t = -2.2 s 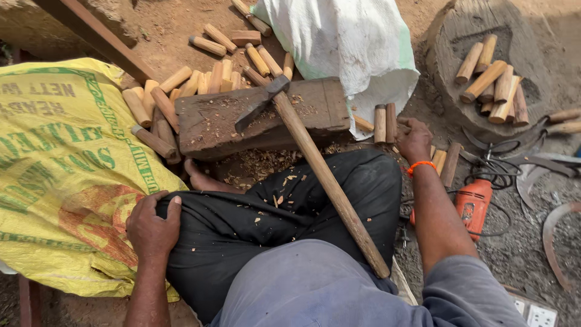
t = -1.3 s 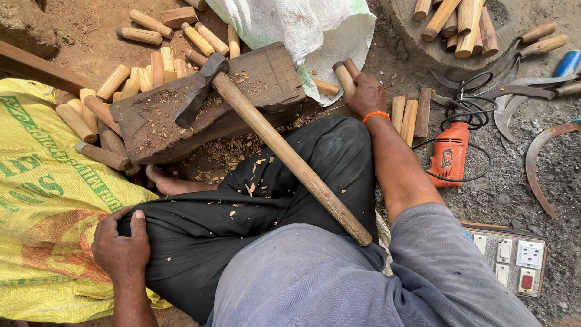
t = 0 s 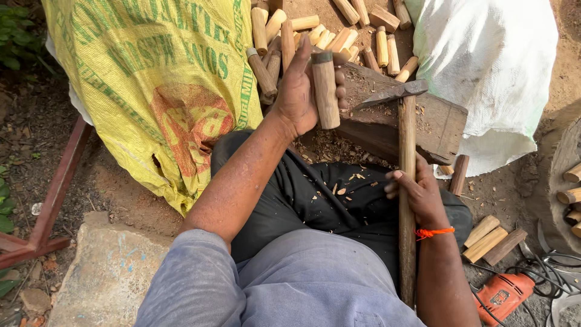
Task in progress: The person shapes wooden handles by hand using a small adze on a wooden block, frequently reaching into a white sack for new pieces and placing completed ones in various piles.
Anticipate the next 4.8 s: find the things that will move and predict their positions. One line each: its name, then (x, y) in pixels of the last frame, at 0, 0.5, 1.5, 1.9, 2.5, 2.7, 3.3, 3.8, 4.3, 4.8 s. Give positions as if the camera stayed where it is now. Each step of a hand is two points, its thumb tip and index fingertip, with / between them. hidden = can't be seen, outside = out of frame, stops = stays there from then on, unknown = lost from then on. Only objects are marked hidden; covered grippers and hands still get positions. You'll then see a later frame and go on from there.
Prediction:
adze with long wooden handle: (408, 173) (399, 144) (522, 123) (444, 86) (523, 104) (376, 110) (529, 115) (514, 110) (502, 102) (402, 108)
light wooden handle with metal ring: (326, 91) (302, 49) (305, 47) (306, 47) (308, 45) (306, 45) (306, 48) (307, 49) (308, 51) (311, 45)
left hand: (302, 44)/(338, 58) (295, 4)/(299, 13) (308, 14)/(304, 12) (308, 13)/(306, 12) (315, 14)/(311, 12) (313, 12)/(307, 9) (313, 4)/(311, 5) (314, 5)/(313, 5) (314, 5)/(314, 6) (309, 5)/(312, 1)
right hand: (397, 170)/(410, 146) (385, 167)/(409, 113) (406, 147)/(481, 77) (410, 152)/(466, 84) (439, 161)/(533, 102) (375, 147)/(405, 86) (430, 157)/(554, 84) (418, 160)/(513, 88) (424, 161)/(531, 92) (387, 151)/(430, 81)

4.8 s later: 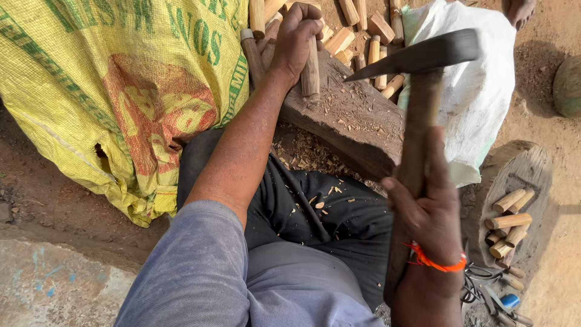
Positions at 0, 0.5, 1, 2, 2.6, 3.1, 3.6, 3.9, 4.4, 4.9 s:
adze with long wooden handle: (416, 150) (364, 157) (373, 160) (414, 152) (360, 156) (373, 154) (363, 153) (492, 157) (384, 163) (363, 162)
right hand: (389, 183)/(440, 129) (352, 179)/(373, 125) (355, 181)/(380, 132) (386, 186)/(433, 136) (347, 177)/(364, 129) (363, 175)/(393, 127) (377, 179)/(424, 128) (421, 192)/(519, 144) (370, 180)/(406, 129) (350, 175)/(373, 122)

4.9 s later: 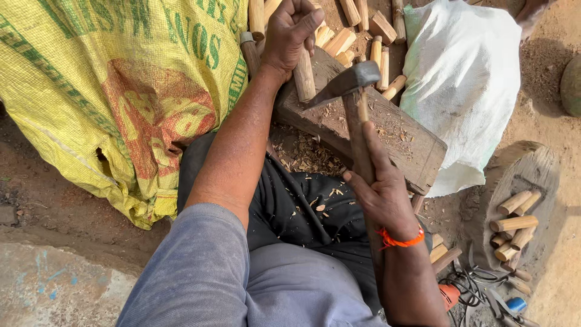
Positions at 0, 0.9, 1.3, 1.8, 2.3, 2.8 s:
adze with long wooden handle: (362, 159) (359, 158) (372, 162) (358, 161) (396, 184) (394, 187)
light wooden handle with metal ring: (302, 66) (306, 69) (304, 69) (301, 71) (317, 72) (286, 40)
left hand: (318, 15)/(314, 15) (317, 14)/(304, 16) (314, 13)/(312, 6) (318, 16)/(314, 23) (334, 54)/(304, 52) (287, 33)/(285, 23)
right hand: (348, 173)/(372, 120) (356, 171)/(380, 123) (356, 177)/(380, 129) (360, 181)/(384, 132) (376, 187)/(412, 145) (374, 188)/(412, 148)

